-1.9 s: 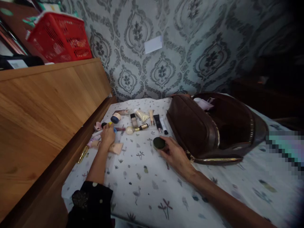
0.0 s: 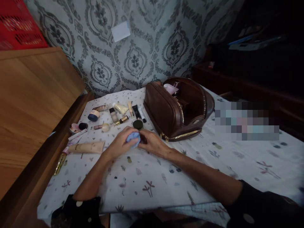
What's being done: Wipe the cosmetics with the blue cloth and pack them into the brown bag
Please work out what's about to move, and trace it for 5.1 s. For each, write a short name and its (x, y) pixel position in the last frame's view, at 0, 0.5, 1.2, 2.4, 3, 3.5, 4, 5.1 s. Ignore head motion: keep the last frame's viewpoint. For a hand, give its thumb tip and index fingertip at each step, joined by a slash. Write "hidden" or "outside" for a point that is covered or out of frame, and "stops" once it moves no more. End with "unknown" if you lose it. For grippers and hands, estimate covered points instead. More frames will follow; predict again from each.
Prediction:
small jar with yellow lid: (141, 137) (132, 146) (132, 141) (142, 145) (140, 140) (140, 142) (139, 142) (139, 138)
blue cloth: (133, 139) (127, 136) (124, 143) (137, 149) (134, 143) (133, 144) (132, 145) (131, 142)
left hand: (134, 135)/(137, 132) (130, 134)/(128, 135) (135, 148)/(131, 138) (144, 150)/(140, 142) (141, 143)/(138, 137) (143, 148)/(138, 137) (141, 147)/(137, 135) (132, 136)/(129, 127)
right hand: (138, 144)/(136, 140) (134, 151)/(131, 141) (134, 141)/(133, 142) (141, 133)/(142, 145) (143, 131)/(144, 140) (142, 131)/(144, 141) (140, 132)/(142, 140) (134, 147)/(131, 129)

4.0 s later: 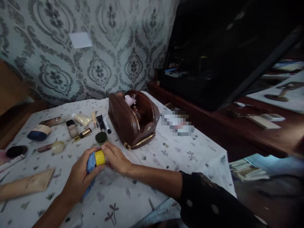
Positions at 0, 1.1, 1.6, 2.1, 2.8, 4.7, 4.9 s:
small jar with yellow lid: (100, 158) (99, 153) (98, 152) (97, 156) (143, 106) hidden hidden
blue cloth: (91, 163) (90, 159) (93, 164) (81, 186) (137, 143) hidden hidden
left hand: (102, 163)/(99, 149) (91, 152)/(89, 142) (88, 149)/(93, 145) (92, 151)/(92, 162) (140, 140)/(140, 125) (136, 151)/(141, 133) (137, 150)/(141, 132)
right hand: (101, 145)/(103, 154) (91, 166)/(91, 144) (91, 167)/(91, 141) (91, 170)/(91, 147) (139, 110)/(140, 99) unknown

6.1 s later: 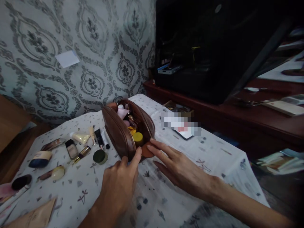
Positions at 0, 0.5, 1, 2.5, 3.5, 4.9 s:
green jar with dark lid: (100, 157) (100, 157) (100, 157) (96, 167) (82, 180) (82, 182)
blue cloth: hidden hidden (121, 182) (89, 178) (78, 188) (80, 197)
left hand: (130, 166)/(139, 148) (131, 166)/(139, 147) (120, 179)/(122, 165) (90, 170)/(92, 158) (75, 173)/(84, 177) (72, 167)/(83, 170)
right hand: (159, 160)/(147, 148) (158, 162)/(147, 148) (148, 175)/(135, 168) (94, 173)/(90, 163) (80, 184)/(85, 176) (78, 195)/(77, 172)

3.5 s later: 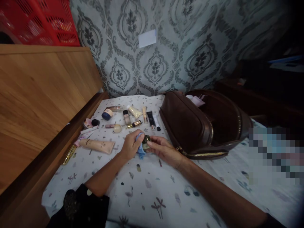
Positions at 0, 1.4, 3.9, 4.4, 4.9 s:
green jar with dark lid: (146, 142) (145, 143) hidden (181, 157) (161, 136)
blue cloth: (140, 146) (139, 153) (208, 172) (204, 173) (159, 171)
left hand: (144, 133)/(143, 141) (140, 129)/(142, 136) (214, 169)/(223, 154) (208, 173)/(212, 148) (165, 166)/(168, 161)
right hand: (147, 143)/(144, 141) (141, 150)/(141, 135) unknown

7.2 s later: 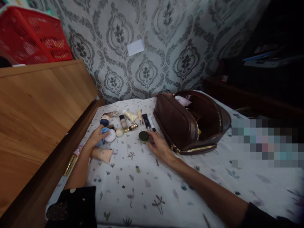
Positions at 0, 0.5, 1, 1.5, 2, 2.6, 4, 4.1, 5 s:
blue cloth: (105, 133) (113, 138) (124, 144) (134, 148) (132, 147) (129, 139) (138, 141) (135, 138) (138, 148)
round pink powder container: (110, 135) (115, 143) (130, 147) (142, 151) (141, 150) (140, 144) (147, 141) (144, 144) (145, 146)
left hand: (110, 132)/(106, 131) (119, 137)/(115, 137) (132, 139)/(129, 138) (135, 139)/(137, 140) (138, 144)/(139, 142) (129, 141)/(130, 129) (138, 147)/(139, 133) (134, 143)/(137, 130) (150, 156)/(141, 137)
right hand: (149, 143)/(145, 133) (149, 143)/(145, 133) (138, 154)/(137, 141) (139, 159)/(137, 142) (138, 161)/(139, 145) (140, 150)/(141, 137) (150, 135)/(142, 140) (148, 137)/(140, 143) (148, 140)/(140, 138)

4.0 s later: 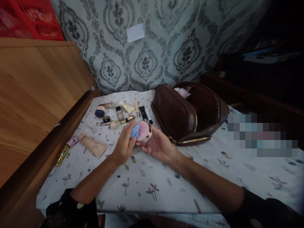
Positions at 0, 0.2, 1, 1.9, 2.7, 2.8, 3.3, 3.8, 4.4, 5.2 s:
blue cloth: (135, 131) (133, 128) (135, 138) (132, 140) (133, 150) (131, 148) (130, 152) (138, 154) (181, 108) hidden
round pink powder container: (144, 132) (141, 134) (142, 137) (140, 137) (141, 136) (140, 141) (139, 137) (150, 145) (211, 102) (209, 108)
left hand: (135, 137)/(137, 122) (131, 133)/(134, 120) (147, 146)/(139, 127) (136, 136)/(137, 122) (135, 135)/(135, 133) (133, 133)/(132, 131) (134, 131)/(135, 129) (137, 128)/(140, 132) (181, 108)/(193, 100) (175, 111)/(188, 109)
right hand: (148, 126)/(140, 131) (146, 127)/(137, 133) (146, 130)/(137, 129) (138, 138)/(136, 133) (138, 140)/(136, 131) (136, 147)/(133, 133) (144, 134)/(136, 132) (152, 145)/(151, 142) (217, 101)/(211, 90) (207, 104)/(206, 102)

